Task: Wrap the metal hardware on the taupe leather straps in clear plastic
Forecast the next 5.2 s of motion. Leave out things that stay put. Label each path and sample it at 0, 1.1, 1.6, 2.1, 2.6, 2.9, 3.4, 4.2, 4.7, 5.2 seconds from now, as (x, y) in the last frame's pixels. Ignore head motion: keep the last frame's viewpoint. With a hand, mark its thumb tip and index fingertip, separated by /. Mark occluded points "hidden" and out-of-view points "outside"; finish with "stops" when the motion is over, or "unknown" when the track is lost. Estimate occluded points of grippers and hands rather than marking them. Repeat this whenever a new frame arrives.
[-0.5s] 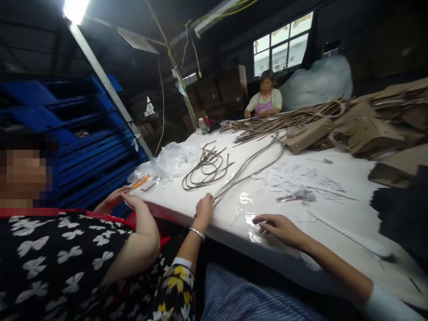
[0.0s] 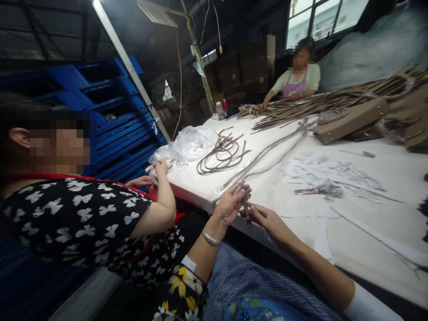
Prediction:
taupe strap in clear plastic sleeve: (245, 189) (244, 208) (129, 238) outside (184, 286) (189, 277) (193, 265) (193, 268) (200, 268) (204, 282)
left hand: (247, 192)/(246, 186) (226, 178)/(234, 173) unknown
right hand: (250, 207)/(241, 206) (264, 250)/(262, 263) (263, 253)/(260, 268) (218, 266)/(228, 283) (206, 280)/(207, 299) (210, 278)/(209, 292) (210, 262)/(209, 267) (216, 281)/(209, 275) (218, 253)/(205, 251) (223, 278)/(225, 282)

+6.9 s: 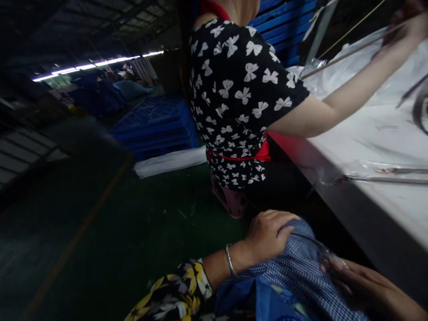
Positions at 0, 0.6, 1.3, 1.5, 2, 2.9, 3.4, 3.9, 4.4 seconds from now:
taupe strap in clear plastic sleeve: (321, 251) (360, 251) (355, 242) (342, 246) (341, 270) outside (371, 258) (363, 276) (357, 295)
left hand: (299, 234)/(307, 222) (317, 233)/(331, 228) (333, 235)/(328, 253) (329, 229)/(321, 248) (317, 253)/(339, 251) (351, 260)/(350, 270) (350, 249)/(349, 274) (318, 238)/(332, 233) (327, 256)/(344, 254)

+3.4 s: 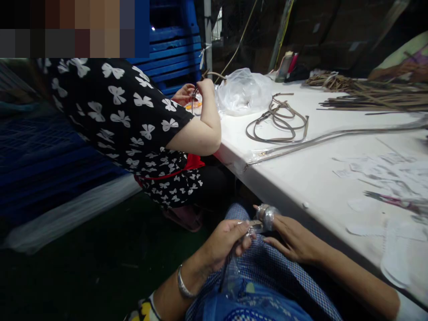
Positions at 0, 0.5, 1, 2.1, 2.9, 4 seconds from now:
taupe strap in clear plastic sleeve: (264, 218) (265, 234) (264, 252) (284, 211) (288, 211) (281, 209)
left hand: (250, 221)/(256, 240) (236, 222)/(243, 213) (246, 232)/(255, 223) (269, 226)/(272, 242) (272, 228)/(277, 246) (271, 214)/(275, 219)
right hand: (265, 237)/(257, 222) (259, 240)/(273, 251) (275, 262)/(270, 280) (279, 222)/(271, 196) (281, 223)/(275, 198) (288, 210)/(274, 199)

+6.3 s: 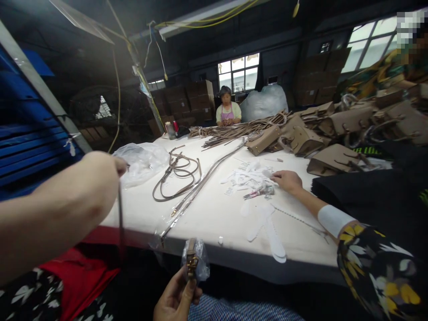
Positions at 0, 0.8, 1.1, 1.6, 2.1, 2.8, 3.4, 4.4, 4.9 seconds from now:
taupe strap in clear plastic sleeve: (195, 259) (201, 260) (201, 261) (201, 253) (202, 208) (216, 177) (225, 159) (235, 194) (235, 198)
white paper strip: hidden hidden (253, 185) (253, 174) (237, 192) (265, 172) (258, 184) (242, 202) (244, 224)
left hand: (198, 276)/(192, 265) (204, 276)/(197, 262) (205, 276)/(198, 262) (205, 267)/(199, 255) (208, 216)/(205, 212) unknown
right hand: (272, 178)/(272, 177) (261, 186)/(260, 188) (260, 186)/(258, 186) (258, 176)/(256, 176) (240, 198)/(239, 198) (263, 174)/(260, 176) (253, 182)/(250, 187) (234, 200)/(229, 203) (237, 206)/(232, 202)

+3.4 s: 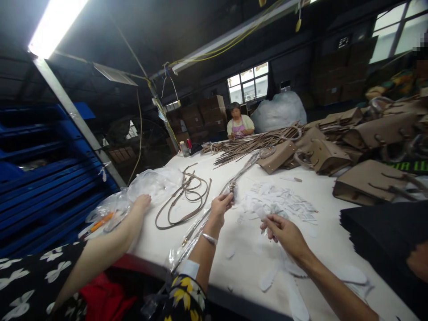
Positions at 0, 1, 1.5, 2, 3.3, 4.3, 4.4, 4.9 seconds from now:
taupe strap in clear plastic sleeve: (231, 188) (241, 234) (242, 240) (242, 247) (237, 265) stops
white paper strip: (269, 219) (250, 245) (252, 274) (254, 286) (242, 269) (239, 268) stops
left hand: (234, 194)/(233, 195) (240, 245)/(242, 239) (240, 251)/(243, 243) (241, 261)/(233, 232) (242, 279)/(240, 265) stops
right hand: (262, 218)/(260, 221) (240, 243)/(236, 243) (242, 251)/(239, 243) (244, 258)/(238, 252) (249, 276)/(239, 266) (241, 271)/(247, 273) (241, 270)/(246, 272) (239, 269)/(243, 266)

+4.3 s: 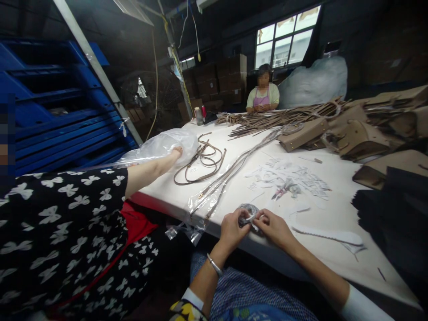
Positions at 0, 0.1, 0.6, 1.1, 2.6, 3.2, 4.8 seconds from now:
taupe strap in clear plastic sleeve: (248, 216) (248, 216) (247, 216) (247, 216) (245, 214) (246, 214) outside
left hand: (249, 226)/(249, 217) (249, 225)/(249, 217) (251, 226)/(250, 215) (249, 227)/(249, 218) (248, 226)/(251, 219) (250, 225)/(252, 221) (253, 200)/(252, 191)
right hand: (253, 220)/(257, 222) (253, 219)/(256, 222) (252, 218)/(255, 217) (252, 221)/(257, 221) (252, 214)/(249, 214) (247, 206)/(246, 207) outside

